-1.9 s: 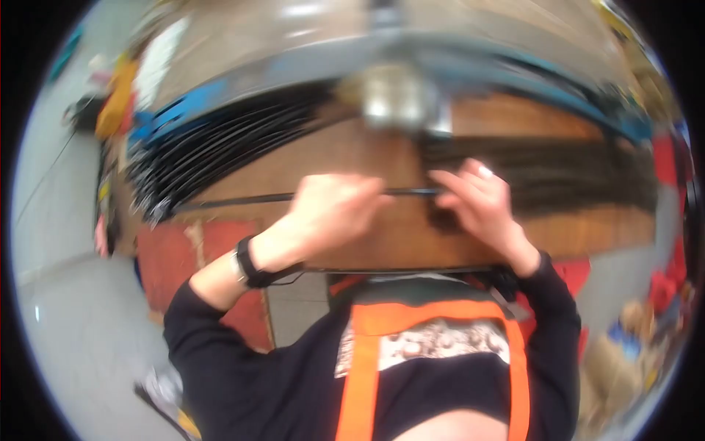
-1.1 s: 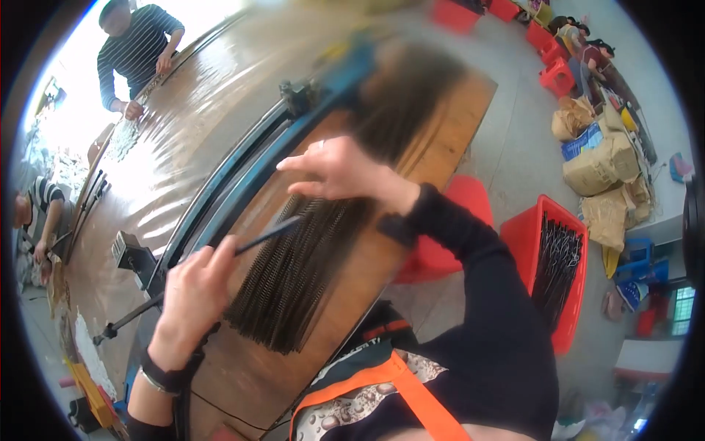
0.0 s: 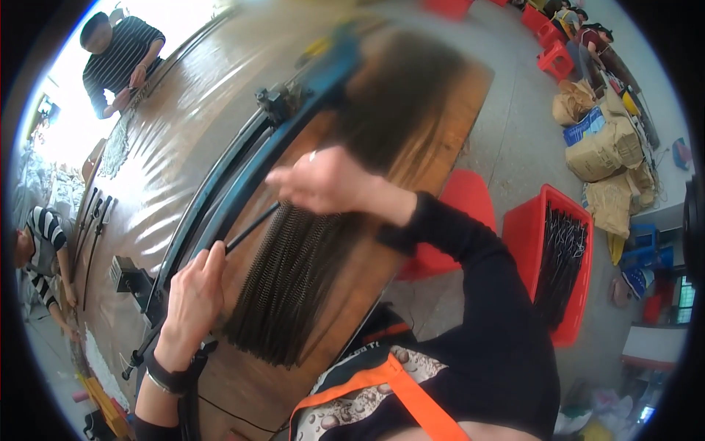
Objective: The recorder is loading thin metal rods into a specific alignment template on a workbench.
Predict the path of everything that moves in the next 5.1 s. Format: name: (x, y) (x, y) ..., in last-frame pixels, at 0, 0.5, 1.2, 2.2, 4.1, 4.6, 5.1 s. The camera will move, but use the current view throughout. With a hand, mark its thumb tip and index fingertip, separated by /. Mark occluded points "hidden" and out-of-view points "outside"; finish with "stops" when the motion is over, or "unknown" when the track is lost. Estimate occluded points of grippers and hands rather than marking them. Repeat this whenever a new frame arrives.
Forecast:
black tube with end fitting: (196, 276) (165, 325) (210, 322) (171, 361) (134, 365) (139, 360) (138, 357)
long thin coil spring: (347, 160) (324, 187) (392, 183) (295, 258) (217, 191) (220, 175) (181, 250)
left hand: (219, 267)/(223, 245) (199, 303)/(201, 280) (240, 309)/(256, 279) (188, 345)/(187, 320) (145, 331)/(145, 328) (154, 304)/(154, 313) (152, 313)/(154, 318)
right hand: (293, 178)/(284, 166) (276, 224)/(274, 209) (397, 98)/(396, 91) (240, 307)/(235, 295) (248, 128)/(246, 126) (259, 124)/(261, 120) (239, 229)/(222, 227)

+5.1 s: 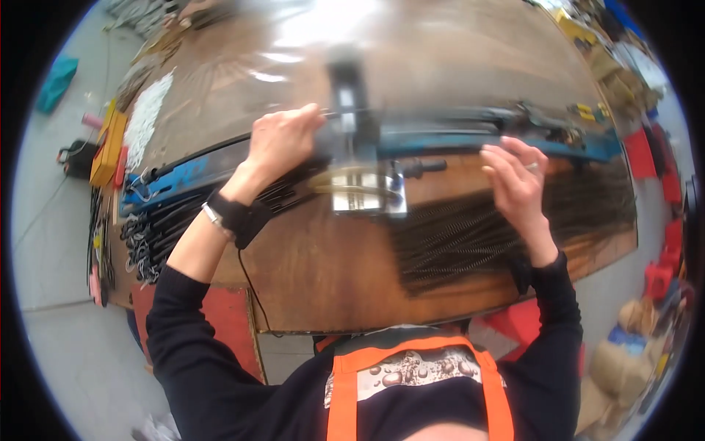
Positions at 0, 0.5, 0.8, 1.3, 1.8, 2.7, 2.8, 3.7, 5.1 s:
black tube with end fitting: (248, 137) (254, 138) (263, 128) (222, 98) hidden hidden hidden hidden hidden
black tube with end fitting: hidden hidden hidden (251, 222) (242, 231) (311, 278) (328, 262) (453, 140) (443, 181)
long thin coil spring: hidden hidden hidden (506, 232) (495, 221) (508, 237) (521, 229) (584, 188) (545, 218)
left hand: (319, 121)/(312, 125) (320, 121)/(308, 126) (319, 110)/(311, 113) (290, 198)/(283, 196) (302, 209)/(289, 206) (370, 266)/(355, 269) (376, 248)/(369, 247) (467, 161)/(499, 154) (440, 203)/(486, 197)
right hand: (492, 165)/(489, 149) (445, 179)/(443, 162) (436, 178)/(436, 164) (435, 258)/(443, 253) (411, 236)/(412, 229) (417, 258)/(418, 241) (433, 236)/(441, 210) (567, 168)/(573, 160) (612, 159)/(616, 155)

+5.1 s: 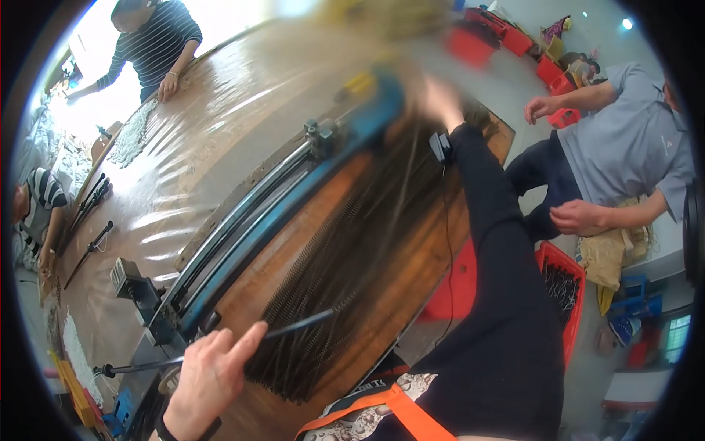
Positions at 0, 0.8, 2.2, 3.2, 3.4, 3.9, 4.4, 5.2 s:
black tube with end fitting: (215, 351) (212, 350) (187, 434) (102, 430) outside (115, 423) (126, 370) (128, 367)
long thin coil spring: (402, 204) (396, 220) (292, 320) (98, 260) (77, 273) (95, 276) (237, 207) (237, 198)
left hand: (234, 359)/(258, 326) (228, 361)/(249, 323) (203, 423)/(202, 403) (96, 421)/(89, 412) (112, 434)/(105, 426) (114, 417)/(105, 408) (144, 336)/(144, 338) (153, 324)/(150, 323)
right hand: (419, 91)/(421, 82) (408, 98)/(411, 84) (245, 370)/(239, 361) (142, 309)/(138, 303) (132, 326)/(128, 316) (157, 281)/(159, 279) (284, 159)/(286, 156) (283, 158)/(286, 152)

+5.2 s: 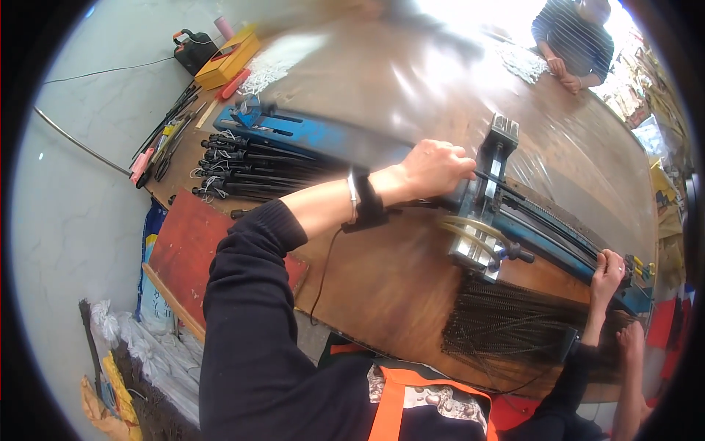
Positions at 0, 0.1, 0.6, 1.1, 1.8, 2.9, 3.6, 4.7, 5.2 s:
black tube with end fitting: (391, 139) (390, 133) (387, 139) (389, 141) (391, 129) (431, 98) stops
black tube with end fitting: hidden hidden hidden hidden hidden (331, 216) (385, 287) (520, 220) (508, 212)
long thin coil spring: (562, 218) (565, 216) (555, 217) (515, 201) hidden hidden hidden hidden hidden
long thin coil spring: hidden hidden hidden hidden hidden (540, 327) (539, 338) (590, 309) (597, 299)
left hand: (470, 174)/(464, 168) (468, 171)/(462, 164) (461, 172)/(450, 167) (456, 164)/(443, 161) (454, 153)/(450, 147) (361, 219)/(372, 212) (398, 297)/(418, 290) (531, 241)/(545, 238) (520, 232)/(540, 231)
right hand: (602, 253)/(605, 252) (603, 253)/(605, 253) (600, 256)/(604, 246) (530, 283)/(536, 270) (513, 270)/(518, 256) (472, 302)/(473, 292) (470, 312)/(475, 303) (579, 271)/(586, 265) (583, 269)/(594, 262)

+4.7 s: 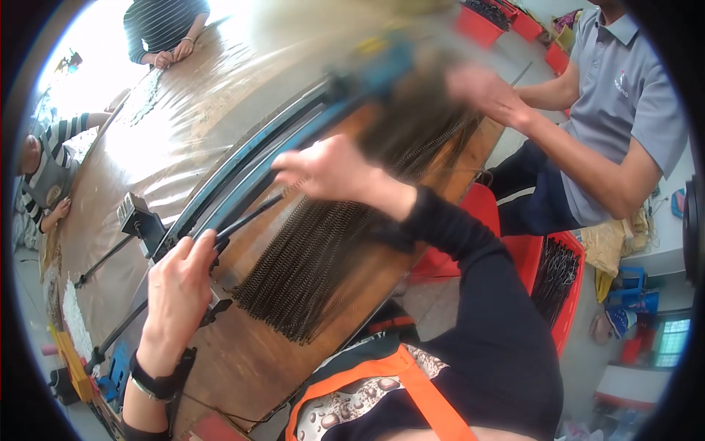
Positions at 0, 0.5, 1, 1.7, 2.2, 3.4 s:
black tube with end fitting: (171, 276) (162, 287) (180, 329) (221, 334) (201, 339) (215, 349)
long thin coil spring: (358, 149) (340, 143) (363, 192) (422, 209) (365, 180) (390, 222)
left hand: (204, 254)/(205, 236) (192, 265)/(195, 242) (199, 321)/(207, 293) (247, 349)/(266, 311) (226, 336)/(228, 302) (234, 348)/(238, 321)
right hand: (299, 156)/(299, 142) (288, 159)/(288, 139) (279, 206)/(277, 191) (398, 87)/(408, 78) (402, 84)/(408, 72) (411, 65)/(422, 63)

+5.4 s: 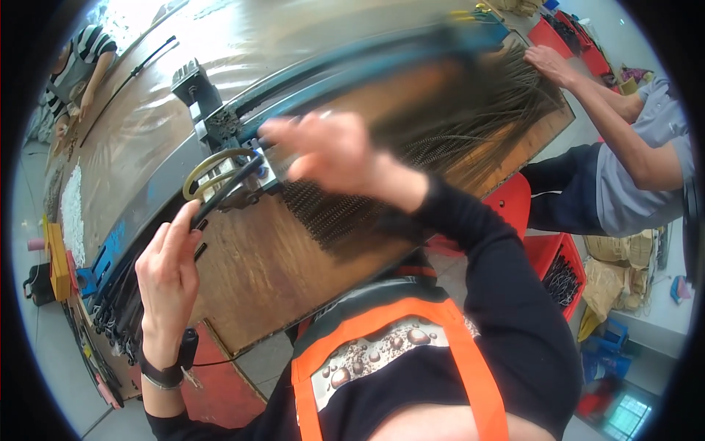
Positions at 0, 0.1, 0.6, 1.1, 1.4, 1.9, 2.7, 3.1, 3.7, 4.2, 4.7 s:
black tube with end fitting: (171, 248) (105, 245) (75, 277) (92, 280) (95, 283) (122, 216) (135, 196) (135, 195) (143, 188) (146, 183) (124, 175)
long thin coil spring: (358, 116) (280, 96) (133, 52) (126, 107) (140, 154) (302, 77) (337, 52) (342, 51) (253, 100) hidden hidden
left hand: (184, 230)/(190, 198) (116, 231)/(108, 206) (73, 259)/(63, 245) (91, 260)/(82, 247) (95, 264)/(89, 251) (142, 198)/(143, 185) (200, 131)/(195, 143) (203, 130)/(195, 143) (190, 143)/(184, 153) (183, 148)/(179, 151) (157, 205)/(149, 200)
right hand: (282, 162)/(271, 133) (323, 108)/(321, 93) (179, 102)/(171, 106) (169, 148)/(167, 147) (193, 140)/(191, 141) (397, 31)/(390, 30) (410, 36)/(411, 34) (413, 37)/(413, 34) (341, 139)/(331, 127) (298, 139)/(294, 129) (331, 157)/(343, 144)

